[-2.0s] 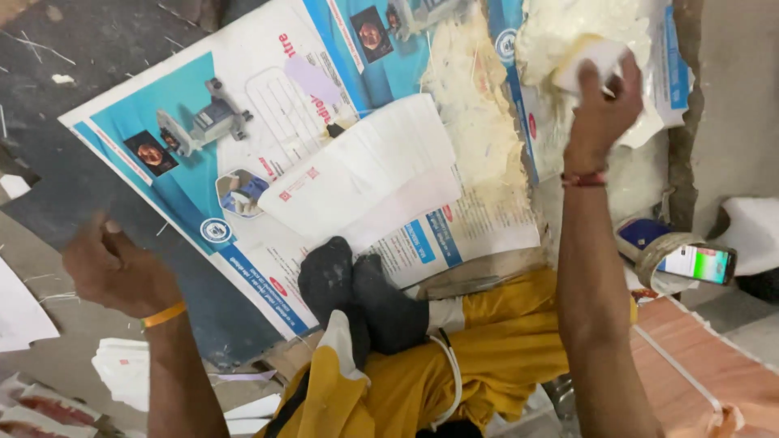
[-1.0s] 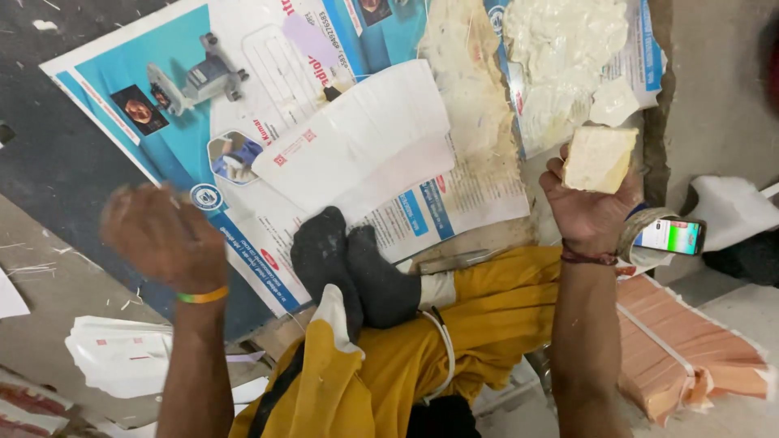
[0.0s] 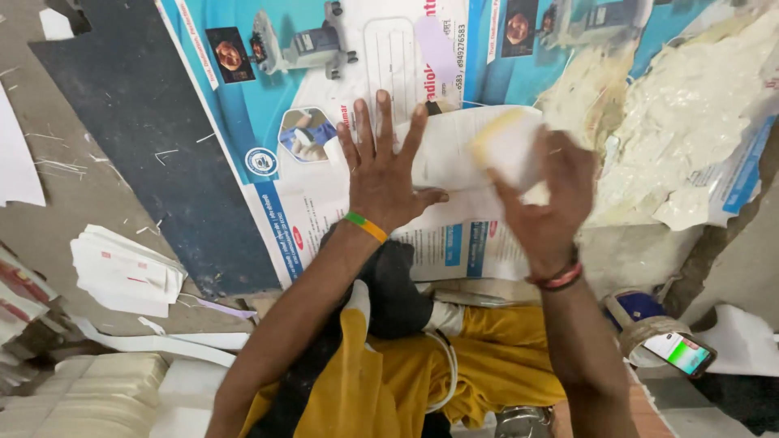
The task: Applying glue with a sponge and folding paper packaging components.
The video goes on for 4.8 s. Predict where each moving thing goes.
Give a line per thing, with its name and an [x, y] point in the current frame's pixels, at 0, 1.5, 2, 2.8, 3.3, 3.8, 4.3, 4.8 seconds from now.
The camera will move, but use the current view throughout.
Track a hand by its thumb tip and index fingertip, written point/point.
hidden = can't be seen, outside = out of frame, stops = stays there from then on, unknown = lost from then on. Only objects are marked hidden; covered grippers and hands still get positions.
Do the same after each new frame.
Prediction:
white and yellow glue sponge: [509, 147] [510, 142] [573, 156] [571, 145] [593, 152] [533, 146] [543, 158] [556, 128]
left hand: [447, 201]/[420, 108] [442, 190]/[391, 94] [444, 190]/[391, 92] [451, 201]/[396, 100] [441, 208]/[391, 109] [447, 193]/[390, 91] [443, 207]/[391, 107] [454, 205]/[399, 104]
right hand: [491, 171]/[539, 131] [514, 163]/[524, 131] [553, 177]/[596, 142] [534, 151]/[590, 129] [551, 150]/[614, 130] [503, 158]/[565, 125] [519, 158]/[571, 135] [511, 138]/[569, 113]

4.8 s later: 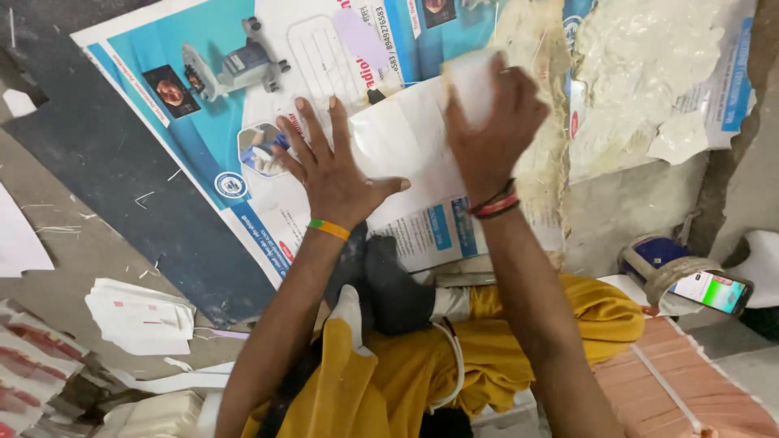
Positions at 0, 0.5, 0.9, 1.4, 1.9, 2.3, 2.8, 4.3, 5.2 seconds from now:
white and yellow glue sponge: [471, 85] [627, 174] stops
white paper packaging blank: [304, 192] [304, 192] [304, 192] [304, 192] [304, 192] [304, 192] [304, 192] [387, 189] [236, 254]
left hand: [409, 185]/[329, 101] [406, 179]/[330, 90] [411, 189]/[335, 103] [406, 190]/[332, 108] [408, 189]/[333, 106] [406, 186]/[325, 102] [408, 189]/[330, 105] [334, 210]/[337, 188] [210, 279]/[205, 295]
right hand: [440, 107]/[481, 69] [552, 165]/[565, 145] [500, 169]/[494, 134] [585, 179]/[603, 134] [472, 183]/[467, 139] [443, 174]/[421, 133] [451, 130]/[430, 86] [455, 238]/[477, 222] [301, 262]/[308, 247]

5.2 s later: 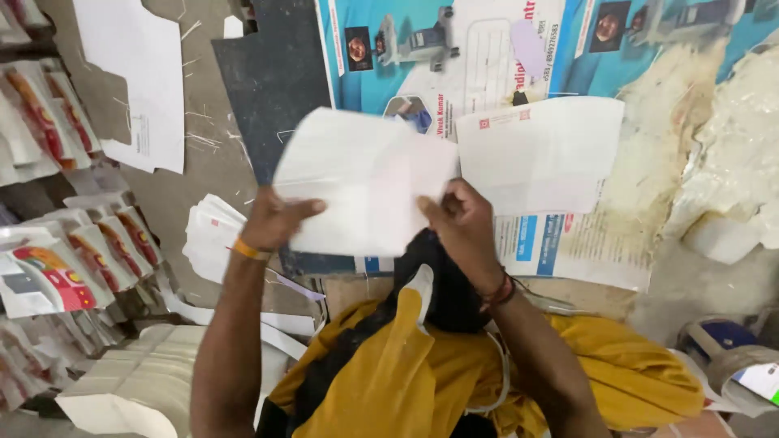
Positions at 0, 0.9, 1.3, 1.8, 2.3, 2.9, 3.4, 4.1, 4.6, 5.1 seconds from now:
stack of white paper packaging blanks: [538, 158] [550, 148] [558, 146] [582, 162] [580, 174] [489, 175] [478, 189] [483, 182] [481, 182] [476, 179]
white paper packaging blank: [363, 185] [328, 191] stops
left hand: [316, 209]/[303, 223] [516, 182]/[530, 154] [518, 179]/[533, 153] [504, 192]/[517, 162] [505, 212]/[507, 177] [462, 144]/[482, 120] [457, 201]/[485, 190] [449, 201]/[470, 180] [453, 201]/[466, 183] [455, 192]/[469, 172]
right hand: [420, 208]/[429, 198] [570, 209]/[568, 214] [561, 215]/[568, 199] [574, 211]/[588, 226] [581, 222]/[606, 202] [480, 237]/[486, 229] [528, 212]/[523, 213] [543, 202]/[551, 173] [528, 194]/[556, 171] [531, 199]/[537, 183]

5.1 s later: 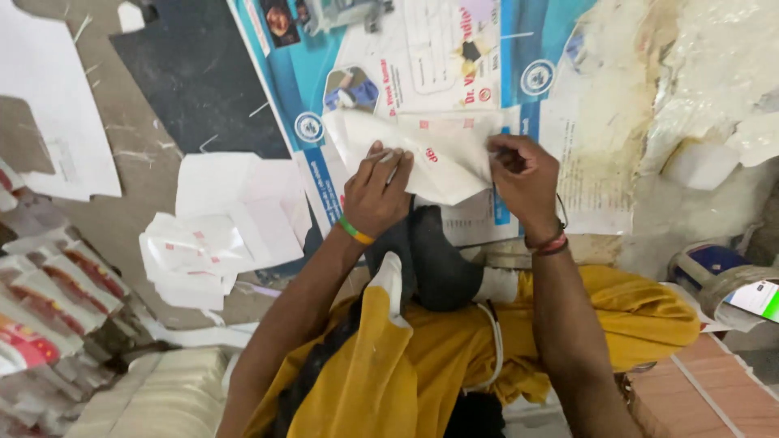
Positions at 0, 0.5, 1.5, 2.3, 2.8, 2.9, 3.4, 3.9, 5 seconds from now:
stack of white paper packaging blanks: [426, 151] [428, 138] [418, 142] [420, 150] [421, 149] [427, 149] [426, 140] [418, 143] [409, 117]
left hand: [404, 170]/[413, 146] [402, 172]/[408, 153] [402, 165]/[401, 140] [408, 170]/[401, 145] [396, 166]/[409, 135] [389, 167]/[401, 142] [383, 168]/[397, 144] [383, 164]/[393, 142] [377, 168]/[385, 141]
right hand: [491, 161]/[494, 143] [490, 150]/[510, 99] [470, 155]/[480, 119] [460, 160]/[480, 116] [470, 149]/[465, 129] [482, 128]/[497, 111] [480, 163]/[504, 99] [469, 163]/[477, 111] [462, 132]/[477, 86]

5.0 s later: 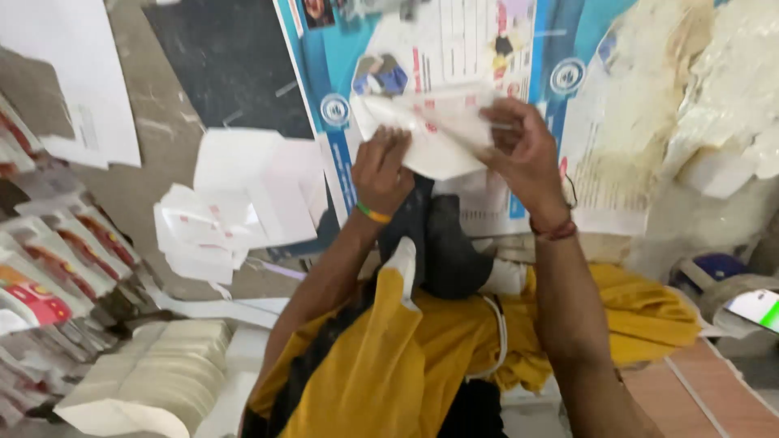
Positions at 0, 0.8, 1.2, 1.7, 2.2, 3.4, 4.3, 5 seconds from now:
stack of white paper packaging blanks: [428, 129] [423, 146] [420, 152] [413, 136] [415, 140] [409, 146] stops
left hand: [394, 176]/[403, 151] [391, 171]/[398, 142] [391, 174]/[394, 149] [381, 159]/[388, 139] [386, 180]/[388, 164] [390, 178]/[385, 162] [389, 189]/[385, 170] [385, 190]/[380, 172]
right hand: [478, 145]/[495, 102] [463, 165]/[469, 136] [476, 149]/[479, 135] [454, 153]/[461, 125] [455, 159]/[464, 119] [448, 147]/[467, 128] [436, 154]/[455, 118] [433, 153]/[452, 121]

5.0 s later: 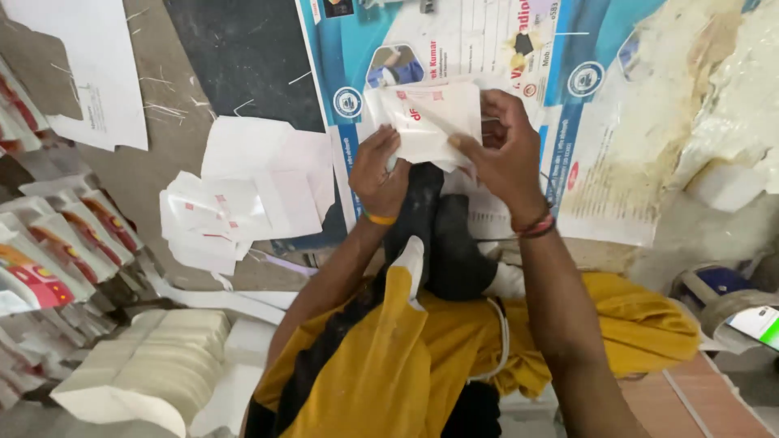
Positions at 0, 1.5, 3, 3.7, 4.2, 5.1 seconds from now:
stack of white paper packaging blanks: [426, 122] [425, 114] [418, 89] [410, 111] [429, 126] [489, 129]
left hand: [402, 169]/[399, 150] [395, 147]/[389, 131] [401, 154]/[384, 134] [414, 144]/[370, 109] [417, 143]/[351, 103] [500, 156]/[500, 73]
right hand: [456, 133]/[479, 100] [459, 140]/[479, 108] [447, 145]/[462, 121] [442, 136]/[450, 83] [468, 121]/[475, 105] [612, 144]/[602, 83]

